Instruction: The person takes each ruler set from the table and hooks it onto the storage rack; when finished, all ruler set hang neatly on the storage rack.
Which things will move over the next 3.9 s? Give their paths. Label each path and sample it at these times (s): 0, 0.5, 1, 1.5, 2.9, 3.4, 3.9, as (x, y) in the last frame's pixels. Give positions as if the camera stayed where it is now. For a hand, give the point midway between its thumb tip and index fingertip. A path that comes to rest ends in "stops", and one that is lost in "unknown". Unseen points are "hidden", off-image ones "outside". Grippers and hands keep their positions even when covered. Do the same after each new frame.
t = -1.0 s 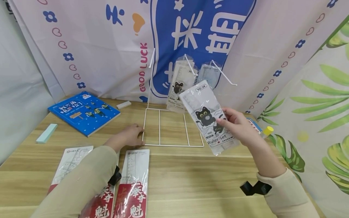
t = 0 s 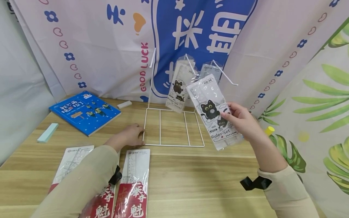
black cat ruler set: (214, 112) (208, 109) (198, 103) (191, 97) (183, 88) stops
left hand: (140, 136) (140, 136) (140, 136) (140, 136) (141, 135) (141, 135) (134, 141)
right hand: (215, 110) (209, 108) (199, 103) (192, 99) (201, 140) stops

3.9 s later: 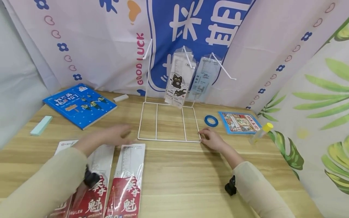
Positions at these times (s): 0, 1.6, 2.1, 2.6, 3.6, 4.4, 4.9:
red and white ruler set: (63, 176) (62, 179) hidden hidden (59, 160) (105, 112) (113, 102)
left hand: (129, 136) (55, 188) unknown

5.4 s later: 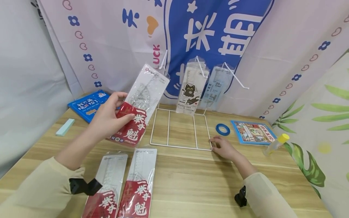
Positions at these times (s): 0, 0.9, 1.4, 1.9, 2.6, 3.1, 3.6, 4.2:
red and white ruler set: (139, 105) (157, 92) (162, 85) (165, 82) (168, 78) stops
red and white ruler set: (106, 190) (106, 190) (106, 190) (106, 190) (106, 190) (111, 187) (104, 181) (101, 179)
left hand: (128, 105) (144, 95) (149, 90) (149, 92) (129, 136) (114, 185) (110, 180) (106, 168)

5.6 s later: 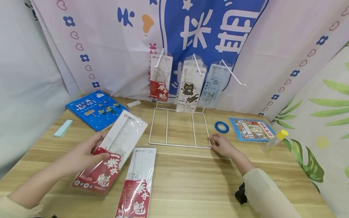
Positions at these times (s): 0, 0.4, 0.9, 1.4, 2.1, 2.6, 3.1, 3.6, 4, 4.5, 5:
red and white ruler set: (111, 152) (123, 119) (132, 110) (130, 108) (138, 99) (147, 90) (151, 85) (160, 78) stops
left hand: (108, 145) (115, 120) (124, 108) (123, 105) (131, 99) (138, 90) (140, 87) (138, 97) (132, 131) (131, 169) (138, 180)

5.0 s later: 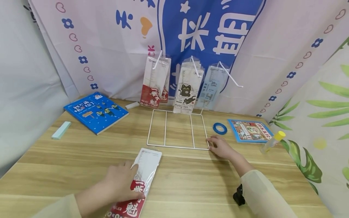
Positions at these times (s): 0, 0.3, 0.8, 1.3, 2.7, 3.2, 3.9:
red and white ruler set: (136, 183) (138, 180) (135, 179) (134, 180) (144, 111) (144, 110) (148, 100)
left hand: (136, 181) (137, 177) (135, 169) (135, 169) (133, 113) (135, 111) (139, 101)

